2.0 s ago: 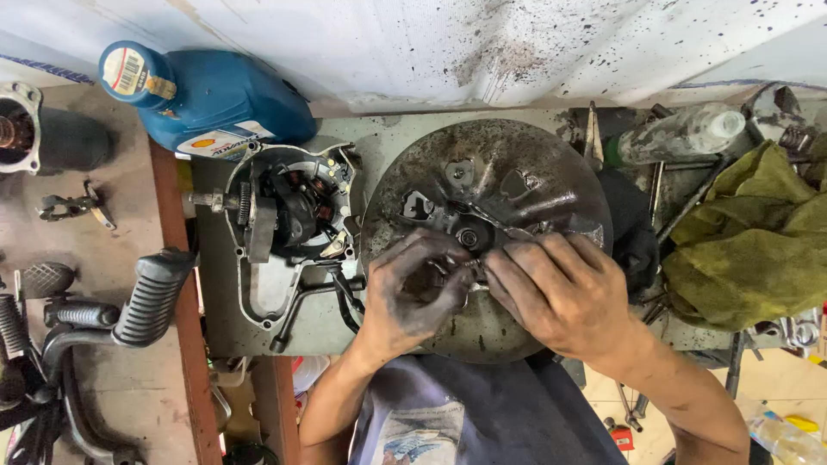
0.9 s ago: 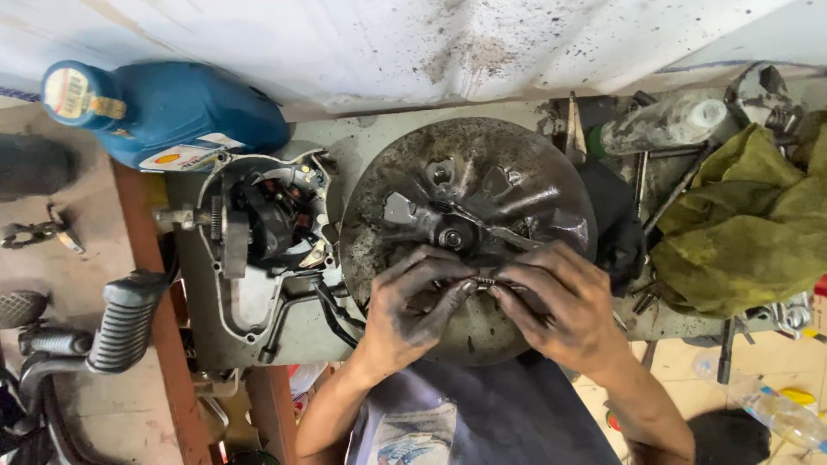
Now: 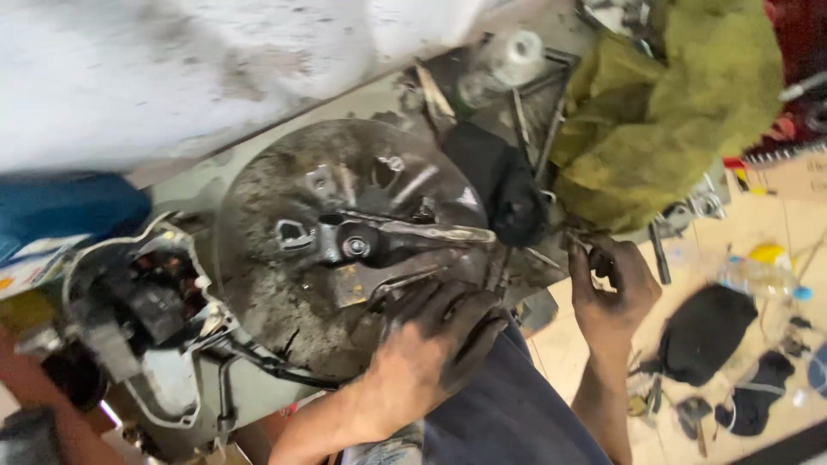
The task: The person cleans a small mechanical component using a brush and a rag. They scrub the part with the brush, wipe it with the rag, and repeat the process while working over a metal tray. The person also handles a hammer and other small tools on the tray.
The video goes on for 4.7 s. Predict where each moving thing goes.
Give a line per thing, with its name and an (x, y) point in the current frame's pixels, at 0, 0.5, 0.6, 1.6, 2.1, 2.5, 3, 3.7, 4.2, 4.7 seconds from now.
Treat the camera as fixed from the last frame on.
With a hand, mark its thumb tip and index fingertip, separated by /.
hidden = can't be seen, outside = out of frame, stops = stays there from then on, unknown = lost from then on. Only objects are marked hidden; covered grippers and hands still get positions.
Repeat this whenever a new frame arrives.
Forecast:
greasy toothbrush: (437, 232) (437, 232) (437, 232) hidden hidden hidden hidden hidden (418, 249) (418, 260)
tiny metal fitting: hidden hidden hidden hidden hidden (304, 290) (330, 329) (295, 326) stops
left hand: (493, 334)/(493, 299) (483, 333)/(483, 294) (473, 327)/(470, 290) (219, 331)/(201, 321) (245, 325)/(223, 314) (287, 322)/(276, 305) (323, 340)/(322, 321) (294, 331)/(281, 322) (286, 339)/(275, 332) (278, 343)/(278, 341)
right hand: (578, 249)/(592, 242) (571, 249)/(585, 243) (575, 246)/(583, 243) (331, 214)/(316, 198) (307, 220)/(282, 188) (317, 289)/(305, 270) (340, 340)/(327, 310) (381, 256)/(349, 221) (410, 290)/(406, 274) (414, 296)/(422, 287)

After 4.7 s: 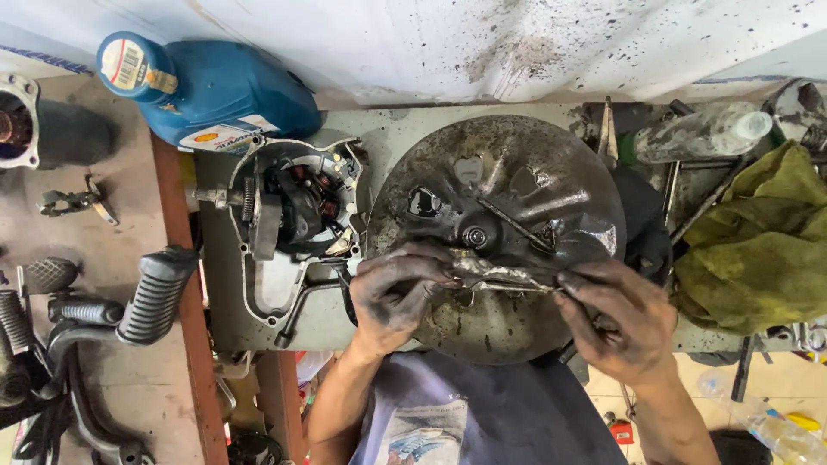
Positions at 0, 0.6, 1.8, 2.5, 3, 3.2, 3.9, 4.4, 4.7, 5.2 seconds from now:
greasy toothbrush: (514, 274) (527, 266) (723, 340) (683, 300) (631, 254) (613, 225) (612, 224) (627, 222) (600, 254) (606, 266)
small metal retainer: hidden hidden hidden hidden hidden hidden hidden hidden (558, 228) (536, 250)
left hand: (437, 277)/(443, 276) (437, 274)/(441, 277) (523, 333)/(535, 289) (441, 305)/(466, 249) (490, 286)/(531, 255) (502, 270)/(536, 235) (512, 263)/(530, 263) (517, 262)/(549, 254) (534, 255)/(556, 225) (519, 257)/(529, 243)
right hand: (557, 297)/(575, 293) (583, 285)/(595, 277) (690, 332)/(709, 333) (665, 309)/(675, 309) (626, 247)/(647, 226) (619, 235)/(639, 206) (609, 224)/(626, 203) (612, 215)/(630, 203) (584, 241)/(593, 220) (545, 256)/(555, 236)

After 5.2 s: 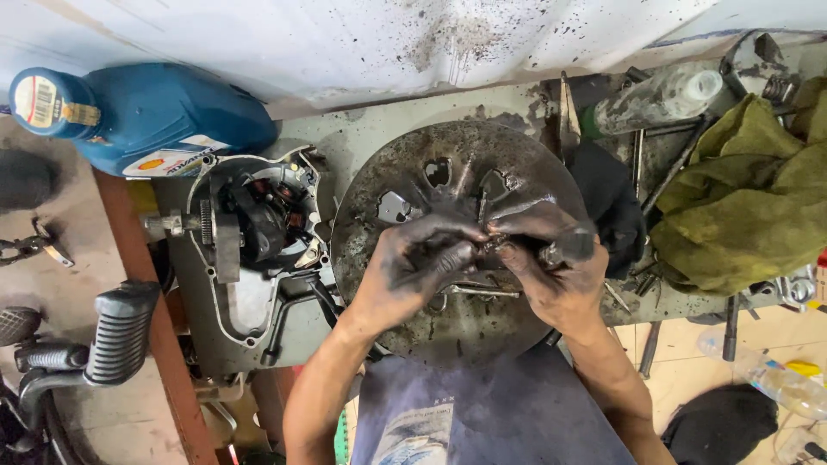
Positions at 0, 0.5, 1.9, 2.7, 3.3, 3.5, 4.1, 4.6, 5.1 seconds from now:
greasy toothbrush: (558, 251) (575, 250) (526, 232) (498, 252) (548, 228) (565, 247) (630, 235) (655, 239) (749, 306)
small metal retainer: (488, 243) (490, 262) (496, 269) (480, 295) (502, 286) (509, 285) (541, 238) (552, 241) (678, 290)
left hand: (471, 253)/(480, 237) (479, 278)/(478, 257) (418, 259)/(419, 242) (453, 314)/(455, 290) (468, 337)/(489, 286) (461, 331)/(459, 294) (391, 280)/(419, 221) (415, 273)/(437, 237) (471, 315)/(503, 297)
right hand: (499, 247)/(506, 226) (499, 262)/(505, 242) (503, 274)/(504, 265) (499, 286)/(495, 279) (503, 288)/(512, 260) (526, 286)/(537, 271) (546, 240)/(557, 232) (557, 245)/(573, 241) (679, 300)/(689, 297)

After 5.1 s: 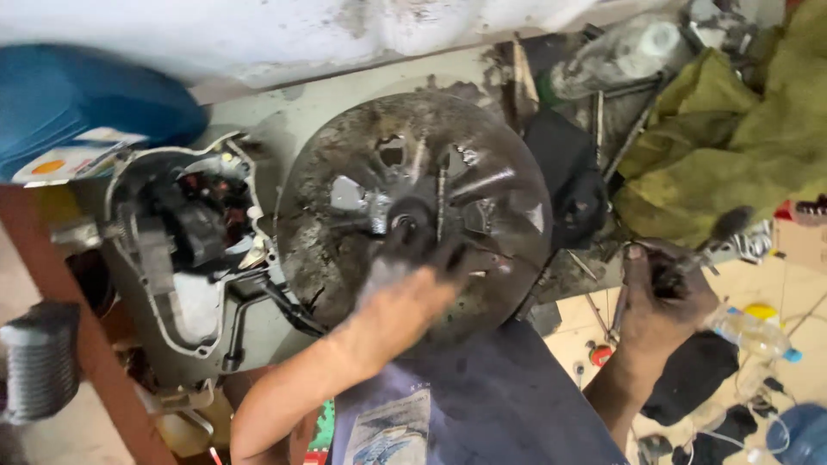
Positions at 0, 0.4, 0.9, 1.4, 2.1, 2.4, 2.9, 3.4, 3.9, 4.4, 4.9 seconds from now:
round metal tray: (413, 222) (413, 222) (413, 222) (404, 205) (405, 194) stops
greasy toothbrush: (698, 254) (660, 232) (629, 212) (565, 214) (562, 212) (573, 214) (561, 211) (565, 211) (526, 253) (518, 235) (486, 270)
flat wooden paintbrush: (476, 256) (476, 256) (476, 256) (398, 176) (407, 160) (389, 171) stops
shiny metal pin: (446, 265) (446, 265) (446, 265) (446, 265) (446, 265) (436, 205) hidden hidden hidden (422, 203) (422, 203)
small metal retainer: (631, 245) (610, 224) (581, 195) (532, 203) (530, 205) (537, 204) (527, 206) (525, 205) hidden hidden hidden
dark metal rocker arm: hidden hidden hidden hidden hidden hidden hidden hidden (438, 229) (427, 243) (445, 248)
left hand: (430, 296)/(460, 273) (404, 279)/(449, 235) (359, 280)/(394, 232) (354, 260)/(377, 205) (369, 244)/(393, 215) (404, 267)/(437, 244) (417, 256)/(431, 249) (456, 235)/(454, 225) (433, 251)/(415, 204) (409, 253)/(403, 221) (440, 263)/(430, 254)
right hand: (632, 255)/(642, 251) (621, 249)/(626, 242) (594, 208)/(591, 205) (541, 207)/(550, 203) (541, 208)/(549, 202) (544, 205)/(549, 201) (535, 207)/(543, 205) (534, 208)/(539, 202) (474, 251)/(476, 232) (458, 251)/(465, 252) (459, 266)/(465, 247)

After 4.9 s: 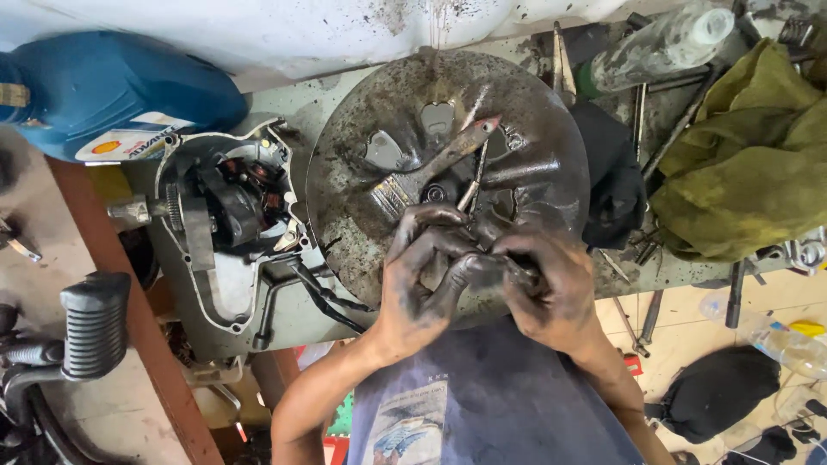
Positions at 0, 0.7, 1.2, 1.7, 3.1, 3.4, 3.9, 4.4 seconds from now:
greasy toothbrush: (523, 274) (507, 286) (612, 286) (490, 287) (544, 256) (547, 254) (557, 214) (550, 215)
dark metal rocker arm: (483, 248) (482, 272) (469, 266) (455, 260) (457, 265) (449, 260) (465, 272) (464, 282)
left hand: (477, 262)/(468, 253) (464, 296)/(471, 259) (533, 293)/(549, 256) (429, 276)/(431, 259) (437, 264)/(441, 250) (412, 251)/(445, 218) (440, 267)/(457, 233) (446, 282)/(452, 260)
right hand: (496, 267)/(503, 249) (505, 298)/(515, 266) (570, 280)/(578, 267) (521, 294)/(522, 249) (481, 270)/(489, 247) (480, 259)/(489, 236) (477, 253)/(479, 247) (468, 260)/(471, 257)

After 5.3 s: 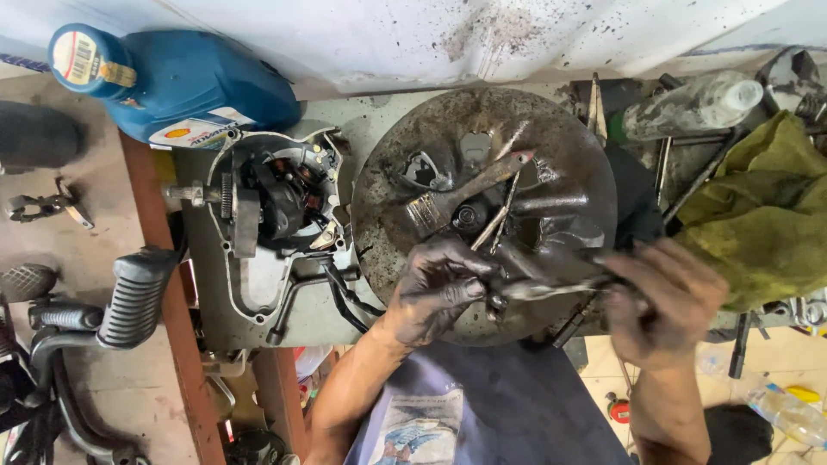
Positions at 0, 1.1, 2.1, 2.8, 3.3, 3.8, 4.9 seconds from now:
greasy toothbrush: (556, 288) (548, 269) (562, 259) (547, 267) (540, 271) (539, 274) (508, 272)
right hand: (610, 279)/(609, 248) (598, 267)/(595, 239) (611, 264)/(608, 232) (603, 260)/(594, 228) (581, 274)/(584, 243) (582, 275)/(583, 243) (570, 280)/(573, 276)

